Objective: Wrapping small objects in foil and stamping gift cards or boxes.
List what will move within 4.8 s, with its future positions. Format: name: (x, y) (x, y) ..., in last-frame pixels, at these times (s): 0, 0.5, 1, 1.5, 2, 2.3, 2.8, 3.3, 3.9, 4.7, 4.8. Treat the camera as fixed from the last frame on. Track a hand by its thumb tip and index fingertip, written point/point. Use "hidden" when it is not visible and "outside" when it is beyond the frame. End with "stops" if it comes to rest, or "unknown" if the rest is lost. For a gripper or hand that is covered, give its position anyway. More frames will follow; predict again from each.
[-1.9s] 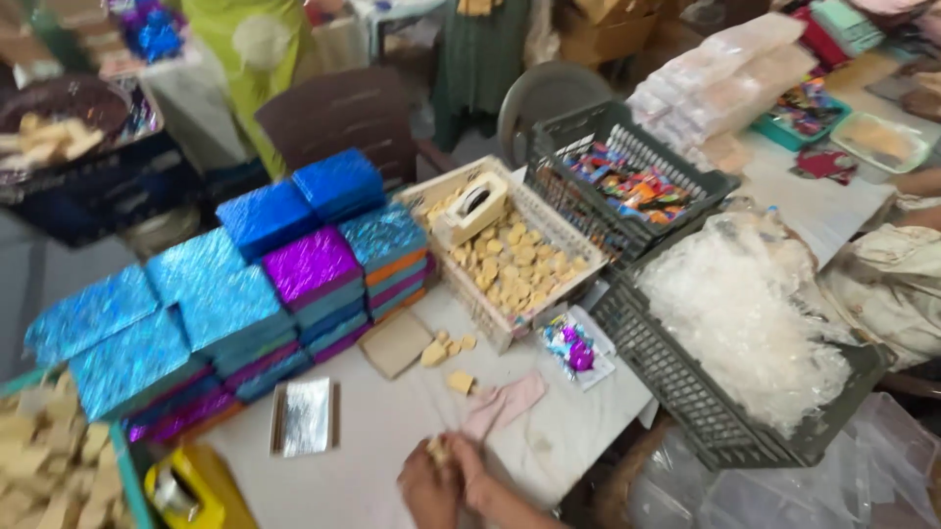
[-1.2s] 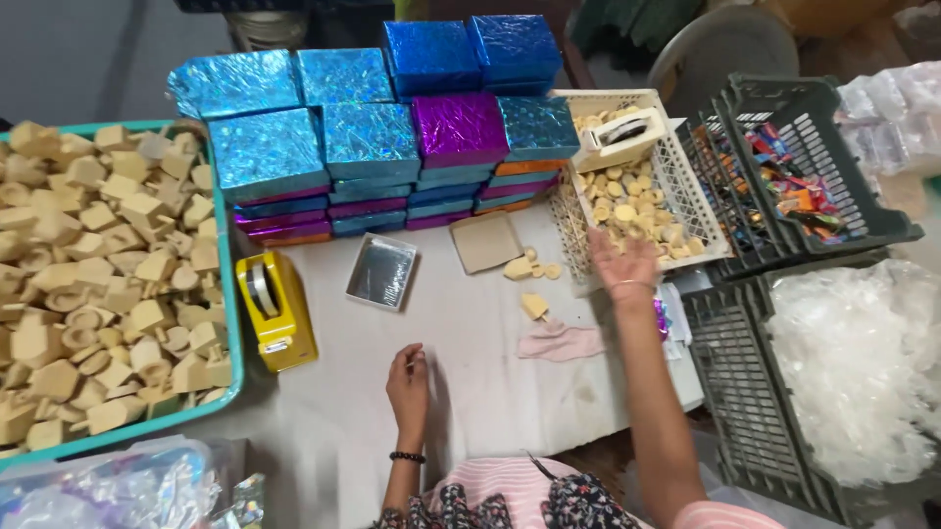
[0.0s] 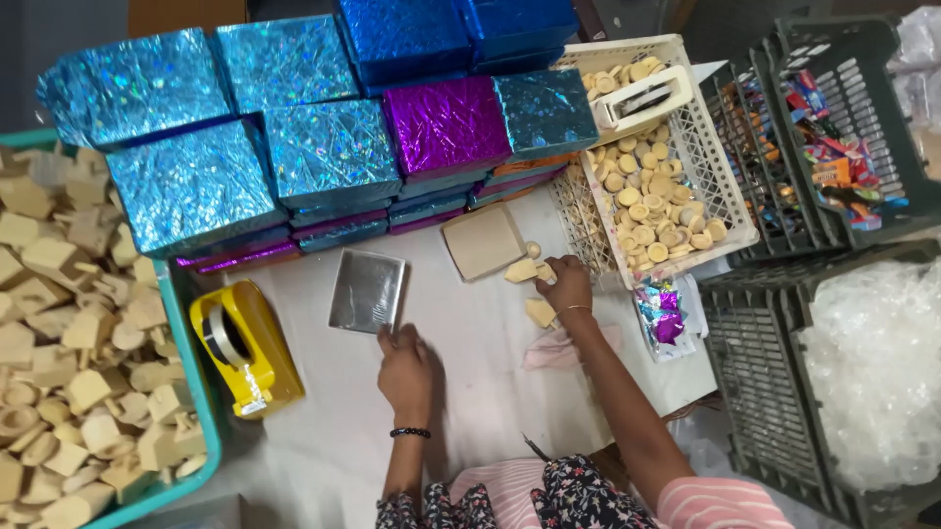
small silver-lined box base: (368, 291) (433, 329) (421, 327) (447, 339) (445, 333) (448, 333) (447, 335) (447, 335) (448, 345) (444, 325) (443, 324)
wooden spinning top: (540, 312) (525, 304) (402, 313) (431, 315) (435, 308) (436, 308) (436, 310) (437, 310) (440, 317) (429, 317) (429, 317)
wooden spinning top: (522, 270) (522, 270) (522, 270) (521, 274) (455, 341) (446, 359) (443, 364) (443, 361) (448, 367) (453, 358) (453, 358)
small wooden disc: (545, 273) (539, 268) (539, 268) (539, 268) (539, 268) (539, 268) (539, 268) (539, 268) (539, 268) (511, 294) (474, 313)
small wooden disc: (560, 268) (560, 268) (560, 268) (560, 268) (560, 268) (560, 268) (560, 268) (560, 268) (560, 268) (488, 300) (479, 304)
left hand: (418, 343)/(410, 325) (480, 375)/(480, 356) (455, 374)/(435, 348) (438, 337)/(425, 304) (445, 320)/(434, 295) (444, 321)/(434, 300) (444, 320)/(437, 300) (445, 321)/(437, 300) (443, 329)/(433, 308) (451, 357)/(445, 331) (452, 355)/(427, 325)
right hand: (538, 281)/(548, 259) (516, 305)/(522, 281) (421, 305)/(408, 287) (536, 279)/(520, 258) (474, 349)/(470, 315) (460, 369)/(445, 341) (459, 373)/(444, 351) (461, 372)/(445, 350) (469, 376)/(459, 358) (523, 296)/(506, 281) (486, 311)/(471, 296)

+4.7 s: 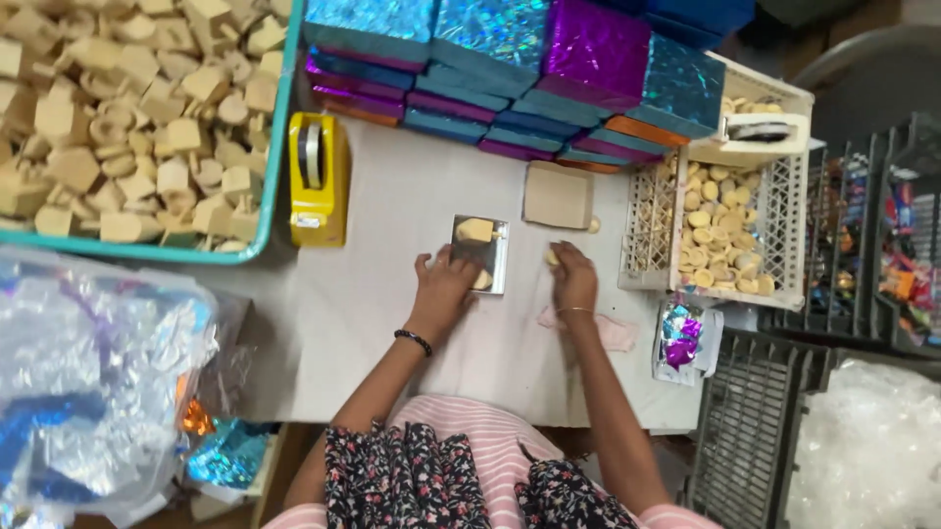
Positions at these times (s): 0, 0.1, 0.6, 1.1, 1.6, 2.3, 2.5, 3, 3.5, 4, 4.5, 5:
small silver-lined box base: (479, 256) (480, 253) (488, 253) (478, 267) (479, 271) (481, 265) (483, 265) (479, 263) (479, 264) (460, 275) (480, 301) (467, 291)
cream patterned box lid: (559, 195) (559, 195) (559, 195) (559, 195) (559, 195) (559, 195) (559, 195) (559, 195) (555, 196) (498, 261) (484, 261) (473, 254)
small wooden disc: (551, 257) (513, 255) (497, 257) (489, 262) (489, 262) (490, 264) (491, 266) (492, 267) (493, 267) hidden hidden hidden
small wooden disc: (524, 254) (515, 254) (468, 255) hidden hidden (464, 256) (464, 259) (459, 263) (459, 263) (459, 263) hidden hidden
small wooden disc: (594, 225) (594, 225) (594, 225) (594, 225) (593, 240) hidden hidden hidden (476, 265) hidden hidden hidden
left hand: (471, 290)/(477, 262) (473, 288)/(465, 248) (458, 279)/(473, 253) (457, 266)/(458, 259) (456, 276)/(462, 267) (458, 272)/(459, 265) (456, 271)/(456, 266) (441, 274)/(447, 256) (436, 280)/(439, 265) (435, 260)/(449, 266) (467, 268)/(450, 259) (451, 274)/(442, 276)
right hand: (558, 267)/(550, 246) (521, 262)/(515, 243) (505, 263)/(506, 234) (510, 286)/(491, 275) (593, 246)/(599, 218) (522, 310)/(486, 269) (528, 314)/(497, 270) (491, 276)/(467, 254) (539, 242)/(529, 234) (542, 259)/(542, 252) (508, 265)/(521, 249) (494, 268)/(510, 260)

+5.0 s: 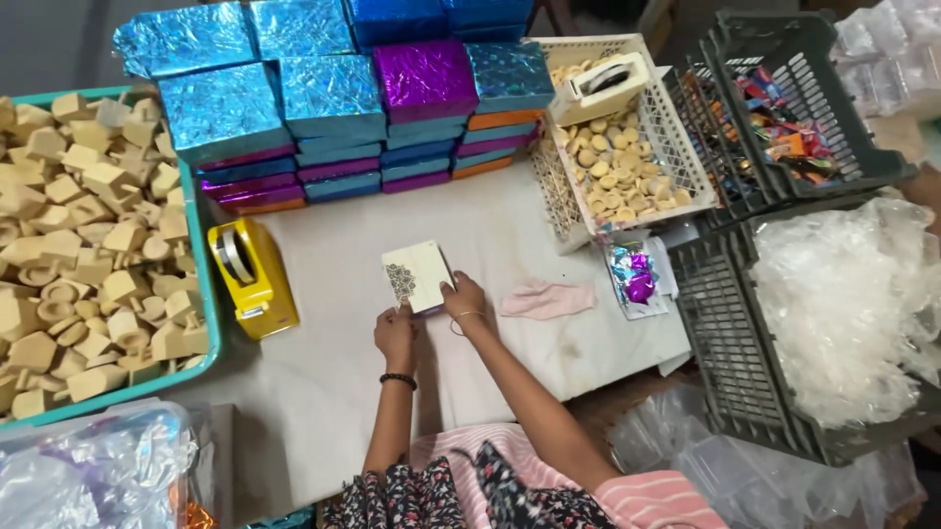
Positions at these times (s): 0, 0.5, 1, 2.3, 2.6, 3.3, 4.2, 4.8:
cream patterned box lid: (419, 276) (422, 279) (435, 282) (440, 296) (433, 308) (430, 294) (431, 298) (443, 294)
pink cloth: (548, 298) (548, 298) (524, 299) (421, 243) (435, 235) (466, 245) (434, 261) (427, 246)
left hand: (407, 301)/(401, 307) (413, 310)/(388, 306) (438, 345)/(400, 262) (436, 345)/(391, 272) stops
right hand: (444, 281)/(457, 270) (464, 287)/(470, 279) (534, 281)/(531, 268) (409, 298)/(393, 273) (413, 283)/(400, 252) (435, 293)/(451, 259) (436, 264)/(448, 232) (400, 282)/(395, 249)

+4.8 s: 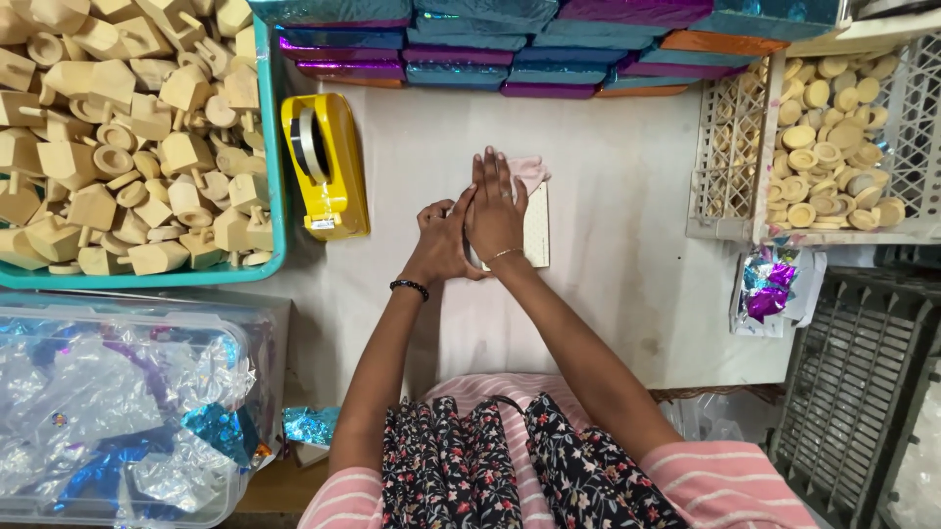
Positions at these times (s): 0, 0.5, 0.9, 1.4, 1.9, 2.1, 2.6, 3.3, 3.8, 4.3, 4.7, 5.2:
cream patterned box lid: (518, 226) (512, 224) (509, 224) (512, 225) (513, 228) (517, 225) (520, 227) (525, 228) (521, 198) (580, 179) (565, 192) (570, 219)
pink cloth: (522, 176) (511, 222) (520, 236) (526, 233) (515, 207) (527, 193) (488, 202) (474, 224) (495, 306) (737, 227) (728, 301) (728, 301)
clear plastic container lid: (121, 411) (121, 411) (121, 411) (121, 411) (121, 411) (121, 411) (121, 411) (121, 411) (121, 411) (121, 411) (152, 386) (127, 354)
left hand: (491, 279)/(471, 185) (482, 272)/(473, 185) (482, 278)/(473, 187) (485, 283)/(477, 189) (490, 281)/(478, 188) (491, 279)/(477, 186) (495, 275)/(477, 193) (494, 281)/(472, 183) (495, 272)/(482, 198) (491, 351)/(490, 330) (301, 428)/(290, 401) (294, 378)/(268, 386)
right hand: (474, 198)/(479, 157) (479, 255)/(481, 211) (503, 271)/(490, 237) (549, 261)/(519, 256) (544, 209)/(522, 216) (552, 188)/(530, 191) (522, 186)/(512, 180) (492, 234)/(478, 228) (532, 265)/(511, 263) (730, 177)/(741, 150) (606, 246)/(588, 231) (568, 233)/(544, 227)

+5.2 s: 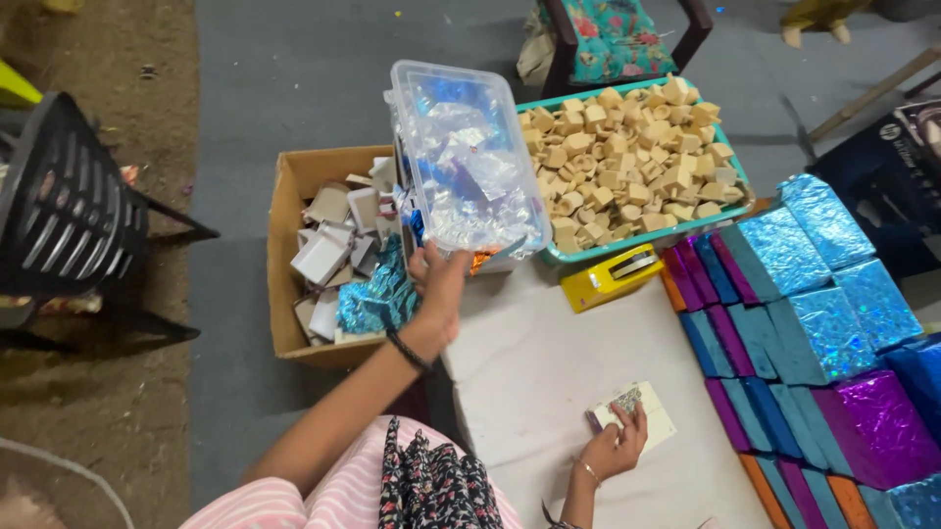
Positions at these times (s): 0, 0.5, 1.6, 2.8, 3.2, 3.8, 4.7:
clear plastic container lid: (468, 159) (598, 153) (566, 188) (566, 188) (566, 188) (545, 192) (464, 202)
blue and silver foil sheet: hidden (444, 133) (416, 46) (451, 133) (445, 102) (372, 224) (634, 461)
left hand: (471, 252)/(432, 242) (525, 258)/(533, 232) (404, 30)/(422, 28) (460, 115)/(466, 112) (460, 63)/(460, 54) (416, 167)/(429, 173) (639, 414)/(648, 408)
right hand: (614, 428)/(612, 405) (559, 336)/(547, 327) (453, 287)/(451, 261) (446, 258)/(449, 237) (438, 248)/(443, 229) (511, 251)/(529, 248) (606, 512)/(599, 471)

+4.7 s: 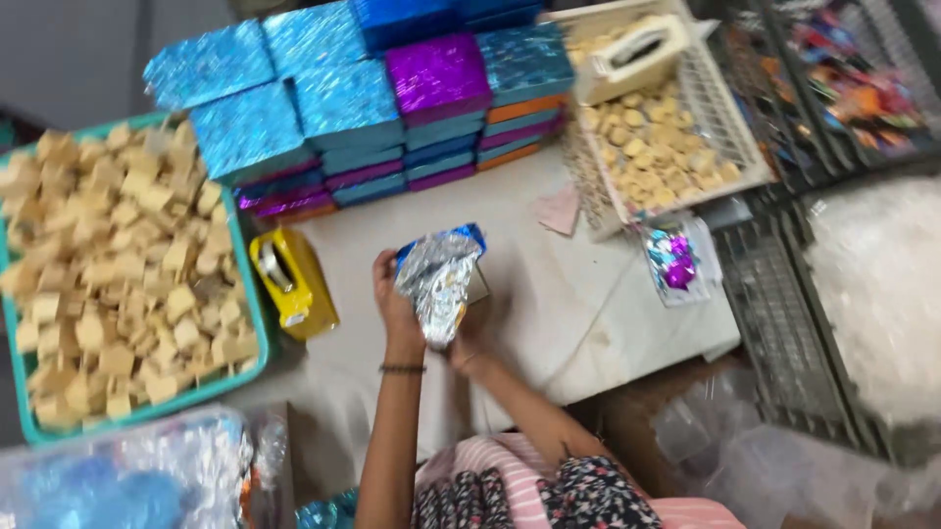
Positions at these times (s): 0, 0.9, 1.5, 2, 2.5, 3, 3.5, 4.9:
left hand: (398, 261)/(392, 251) (383, 277)/(378, 267) (408, 267)/(397, 249) (364, 274)/(361, 270) (358, 279)/(355, 266) (424, 261)/(407, 260) (422, 267)/(401, 272) (335, 264)/(337, 266)
right hand: (492, 287)/(463, 282) (479, 266)/(474, 258) (450, 268)/(454, 264) (509, 266)/(506, 262) (504, 245)/(504, 244) (502, 254)/(499, 241) (503, 264)/(492, 247) (510, 241)/(509, 241)

